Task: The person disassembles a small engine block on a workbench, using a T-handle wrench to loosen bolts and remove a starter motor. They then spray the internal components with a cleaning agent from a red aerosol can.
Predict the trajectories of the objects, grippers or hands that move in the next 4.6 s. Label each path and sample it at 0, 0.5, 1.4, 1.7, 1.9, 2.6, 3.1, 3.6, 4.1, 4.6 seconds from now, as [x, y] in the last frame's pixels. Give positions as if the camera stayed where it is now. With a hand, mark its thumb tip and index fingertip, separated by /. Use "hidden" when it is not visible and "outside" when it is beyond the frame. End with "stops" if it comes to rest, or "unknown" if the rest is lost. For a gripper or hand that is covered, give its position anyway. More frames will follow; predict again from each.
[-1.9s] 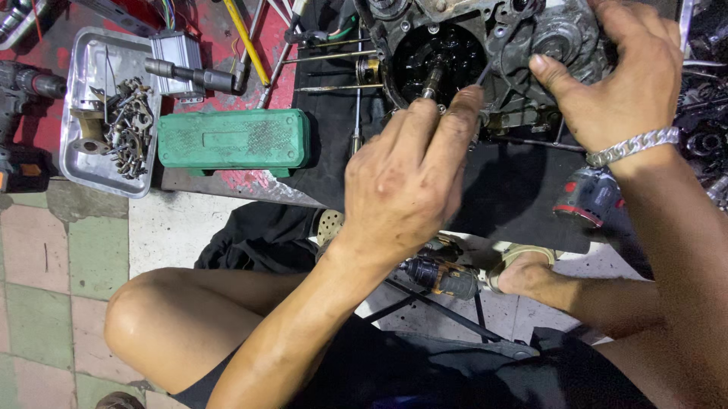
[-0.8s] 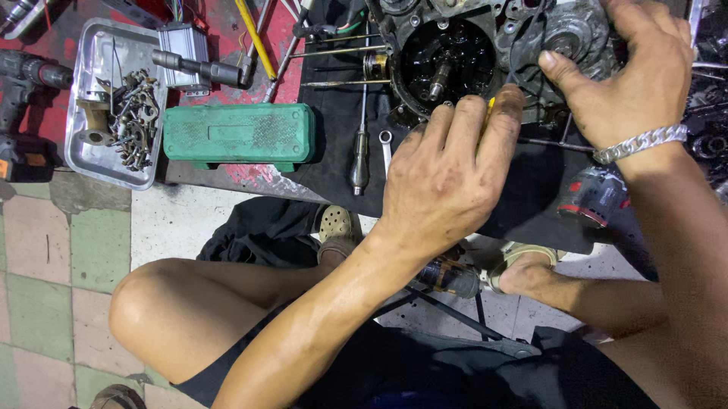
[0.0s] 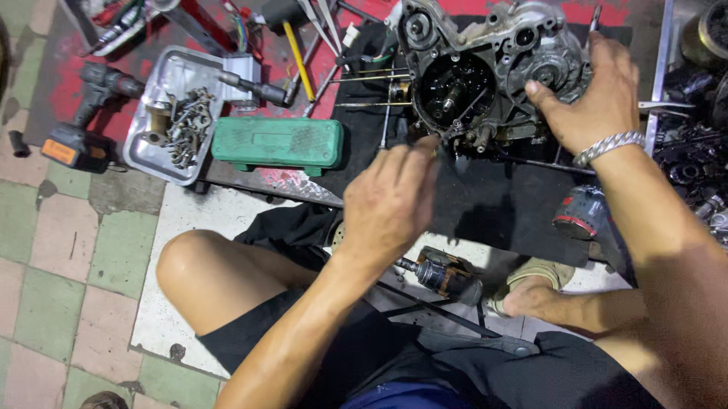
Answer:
yellow-handled screwdriver: [455, 123] [353, 218] [460, 247] [463, 251] [467, 243] [466, 238] [466, 231] [465, 238] [448, 243] [395, 234]
left hand: [435, 164]/[431, 146] [366, 205]/[356, 202] [445, 265]/[435, 255] [454, 271]/[438, 264] [451, 263]/[443, 250] [454, 257]/[446, 249] [457, 252]/[445, 247] [450, 265]/[441, 255] [439, 271]/[425, 265] [408, 269]/[398, 267]
right hand: [535, 90]/[595, 33] [500, 175]/[515, 160] [463, 262]/[464, 245] [468, 252]/[470, 248] [473, 247]/[471, 241] [474, 247]/[471, 242] [472, 234]/[470, 227] [478, 224]/[478, 214] [449, 246]/[446, 235] [404, 245]/[396, 213]

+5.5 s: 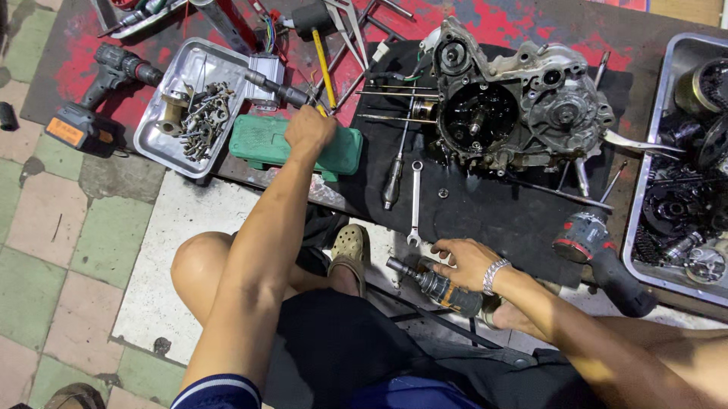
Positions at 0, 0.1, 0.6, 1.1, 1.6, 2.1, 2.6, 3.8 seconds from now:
long screwdriver with gray handle: [397, 162] [397, 162] [400, 163] [409, 174] stops
T-handle socket wrench: [562, 182] [562, 182] [562, 182] [562, 182] [562, 182] [562, 182] [562, 182] [575, 163]
small metal nut: [442, 193] [442, 193] [442, 193] [449, 194] [468, 210] [473, 218] hidden hidden
left hand: [331, 118]/[314, 119] [333, 116]/[314, 119] [401, 187]/[386, 175] [415, 202]/[395, 187] [447, 212]/[450, 207] [457, 220]/[457, 215] [469, 222]/[470, 221] [467, 228]/[460, 225]
right hand: [435, 268]/[436, 248] [437, 269]/[439, 249] [446, 208]/[449, 186] [443, 201]/[447, 188] [463, 221]/[466, 204] [466, 228]/[466, 212] [526, 222]/[538, 211] [559, 184]/[583, 177]

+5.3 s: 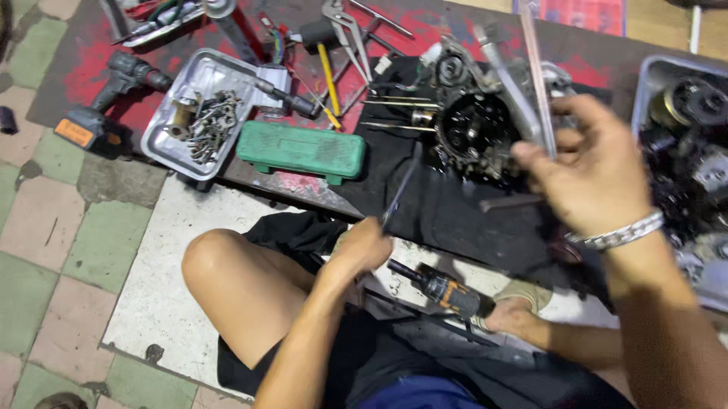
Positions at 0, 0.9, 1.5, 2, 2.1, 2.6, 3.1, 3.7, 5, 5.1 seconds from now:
small metal engine block: [495, 119] [495, 119] [495, 119] [512, 129] [520, 133] [541, 149] [552, 161] [529, 180] [544, 148] [542, 147]
long screwdriver with gray handle: [398, 195] [313, 137] [332, 113] [332, 123] stops
silver combination wrench: [389, 216] [302, 93] hidden hidden hidden hidden hidden hidden hidden hidden
T-handle socket wrench: [541, 102] [317, 58] [323, 69] stops
silver locking pliers: [510, 91] [346, 94] [308, 76] stops
left hand: [381, 241]/[372, 235] [312, 129]/[303, 125] [320, 96]/[312, 99] [478, 67]/[443, 68] [494, 72]/[448, 55] [562, 137]/[514, 95] [571, 155]/[503, 103] [537, 163]/[473, 128] [562, 130]/[587, 109] [582, 138]/[611, 134]
right hand: [520, 147]/[542, 105] [305, 99]/[321, 85] [578, 41]/[578, 35] [549, 77]/[546, 77] [560, 85]/[555, 81] [585, 142]/[583, 124] [595, 149]/[582, 148] [553, 172]/[558, 199] [486, 243]/[465, 258] [462, 213]/[438, 227]

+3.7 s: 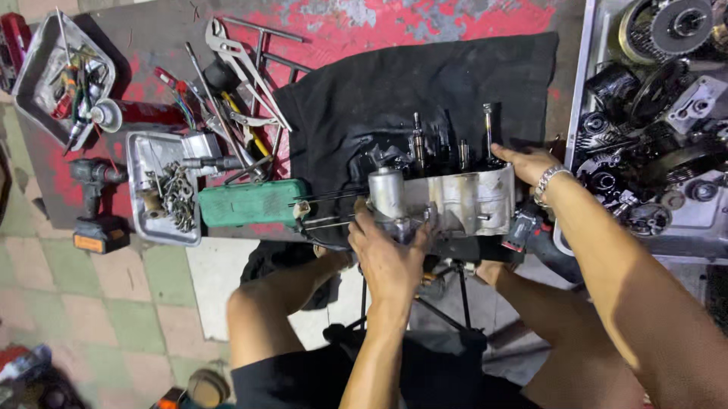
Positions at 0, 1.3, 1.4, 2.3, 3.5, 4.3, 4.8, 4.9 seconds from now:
small metal engine block: [446, 202] [451, 172] [444, 181] [382, 182] stops
T-handle socket wrench: [216, 105] [216, 105] [216, 105] [216, 105] [194, 127] [402, 262] [405, 273] [405, 274]
left hand: [425, 230]/[356, 202] [445, 191]/[478, 143] [474, 184]/[513, 162] [373, 283]/[381, 237] [234, 142]/[222, 142] [411, 257]/[413, 249] [415, 264]/[410, 245] [416, 269]/[409, 244]
right hand: [493, 147]/[512, 158] [432, 239]/[422, 244] [402, 220]/[389, 227] [388, 247]/[353, 245] [345, 302]/[351, 269] [407, 305]/[396, 280] [418, 313]/[399, 306] [421, 310]/[403, 307]

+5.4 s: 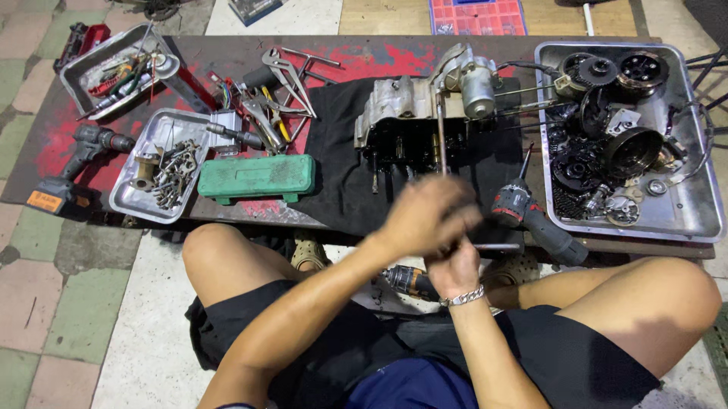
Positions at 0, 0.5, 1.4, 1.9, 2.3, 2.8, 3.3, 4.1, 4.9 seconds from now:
T-handle socket wrench: [442, 168] [447, 177] [442, 180] [437, 202] [440, 205] [441, 199] [444, 199] [436, 203] [438, 201]
left hand: [470, 211]/[461, 187] [489, 265]/[487, 248] [418, 227]/[419, 224] [448, 177]/[443, 188] [450, 171]/[450, 180] [445, 171]/[454, 170] [443, 182]/[450, 180] [445, 184]/[451, 177] [445, 173]/[452, 172]
right hand: [460, 214]/[447, 213] [452, 234]/[437, 227] [448, 204]/[436, 203] [442, 216]/[429, 222] [442, 227]/[439, 232] [446, 221]/[433, 225] [449, 220]/[430, 223] [444, 225]/[437, 235] [451, 218]/[430, 219]

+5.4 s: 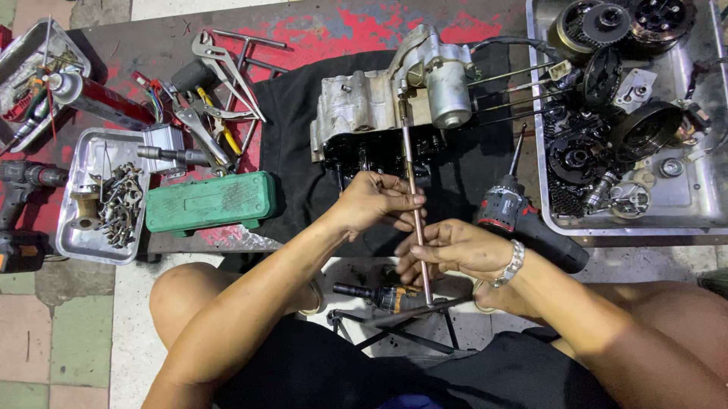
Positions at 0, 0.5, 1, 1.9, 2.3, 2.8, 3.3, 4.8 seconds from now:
T-handle socket wrench: [415, 207] [415, 206] [416, 206] [416, 210] [411, 207] [413, 207] [416, 203] [373, 269]
left hand: [419, 198]/[420, 196] [420, 195]/[418, 197] [407, 157]/[394, 145] [409, 111]/[389, 102] [407, 107]/[390, 103] [412, 111]/[387, 101] [405, 102]/[388, 97] [132, 218]/[138, 225]
right hand: [417, 255]/[406, 257] [410, 254]/[408, 257] [413, 260]/[415, 257] [415, 257]/[421, 254] [419, 255]/[408, 249] [420, 249]/[407, 248] [425, 242]/[413, 238] [389, 296]/[376, 271]

